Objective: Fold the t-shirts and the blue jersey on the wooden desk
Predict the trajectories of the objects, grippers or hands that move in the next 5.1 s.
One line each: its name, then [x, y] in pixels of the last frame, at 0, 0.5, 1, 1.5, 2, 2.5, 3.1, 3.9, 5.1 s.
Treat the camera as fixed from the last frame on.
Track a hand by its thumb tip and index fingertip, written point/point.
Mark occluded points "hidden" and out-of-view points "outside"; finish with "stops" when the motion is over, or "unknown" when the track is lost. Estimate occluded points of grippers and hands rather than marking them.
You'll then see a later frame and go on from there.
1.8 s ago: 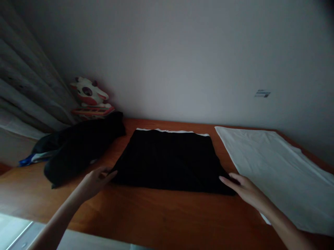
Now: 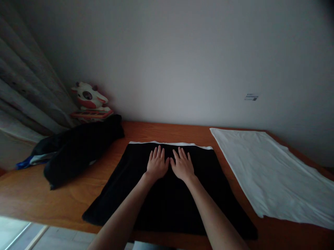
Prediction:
black t-shirt with white hem: [170, 186] [170, 176] [178, 170] [209, 176] [317, 155] outside [246, 154] stops
black t-shirt with grey marbled panel: [82, 149] [82, 149] [82, 149] [82, 149] [82, 149] [82, 149] [82, 149] [82, 149] [148, 157]
left hand: [168, 158]/[164, 149] [140, 151]/[134, 145] [141, 148]/[139, 150] [152, 135]/[151, 136] [255, 98]/[252, 89] [198, 162]/[199, 160] [155, 146]/[153, 145] [92, 155]/[95, 155] [177, 176]/[181, 173]
right hand: [171, 158]/[173, 149] [195, 153]/[201, 146] [195, 152]/[197, 150] [218, 163]/[218, 162] [331, 170]/outside [250, 175]/[250, 177] [175, 155]/[177, 156] [182, 155]/[183, 155] [184, 155]/[181, 151]

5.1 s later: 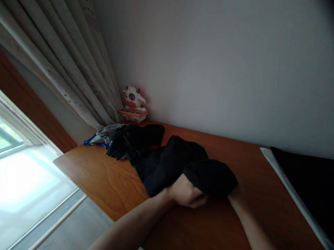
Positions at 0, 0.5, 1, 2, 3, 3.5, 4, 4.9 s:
black t-shirt with grey marbled panel: [180, 165] [217, 172] [210, 165] [220, 176] [215, 166] [216, 161] [227, 169] [222, 161]
left hand: [210, 198]/[216, 196] [186, 171]/[187, 162] [177, 145]/[181, 149] [190, 157]/[183, 148] [191, 166]/[185, 148] [190, 165]/[188, 164] [179, 151]/[178, 156] [195, 172]/[193, 157]

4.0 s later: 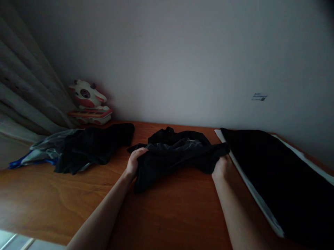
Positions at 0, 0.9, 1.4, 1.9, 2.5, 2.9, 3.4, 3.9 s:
black t-shirt with grey marbled panel: [176, 156] [173, 155] [176, 180] [180, 177] [173, 178] [174, 172] stops
left hand: [146, 148]/[147, 153] [164, 164]/[162, 150] unknown

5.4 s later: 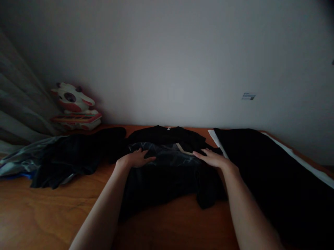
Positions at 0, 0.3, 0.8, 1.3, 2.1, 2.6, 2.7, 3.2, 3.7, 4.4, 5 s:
black t-shirt with grey marbled panel: [172, 165] [170, 158] [169, 157] [169, 157] [171, 153] [165, 154] [165, 154] [167, 154] [170, 168] [171, 173] [173, 178]
right hand: [194, 153]/[199, 151] [201, 155]/[202, 150] [208, 154]/[207, 154] [200, 159]/[201, 157] [188, 161]/[196, 152] [191, 169]/[186, 155] [192, 166]/[188, 155] [212, 170]/[203, 162] unknown

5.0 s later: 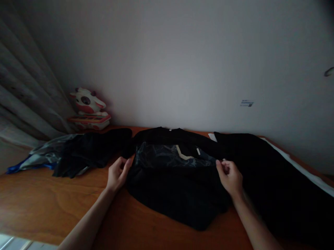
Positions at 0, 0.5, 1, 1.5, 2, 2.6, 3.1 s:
black t-shirt with grey marbled panel: [175, 174] [176, 172] [174, 172] [173, 187] [174, 177] [174, 166] [175, 168]
left hand: [131, 162]/[128, 168] [140, 186]/[145, 171] [124, 187]/[120, 185] [128, 180]/[132, 172] [154, 163]/[150, 151] [152, 153]/[149, 145] [138, 171]/[138, 170]
right hand: [217, 163]/[220, 167] [212, 205]/[205, 182] [243, 180]/[237, 187] [221, 203]/[227, 212] [199, 165]/[202, 158] [199, 156]/[202, 151] [204, 158]/[203, 157]

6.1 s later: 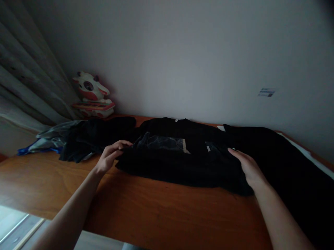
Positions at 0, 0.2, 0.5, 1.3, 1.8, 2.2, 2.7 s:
black t-shirt with grey marbled panel: [180, 153] [178, 157] [175, 163] [175, 164] [178, 169] [177, 184] [175, 177]
left hand: [124, 151]/[122, 155] [113, 147]/[102, 159] [119, 139]/[117, 155] [117, 219]/[133, 185] [107, 183]/[112, 185] [123, 172]/[121, 177] [132, 138]/[131, 135]
right hand: [228, 149]/[224, 150] [230, 155]/[221, 157] [227, 149]/[222, 151] [221, 168]/[226, 165] [243, 199]/[241, 193] [251, 215]/[247, 205] [184, 163]/[183, 162]

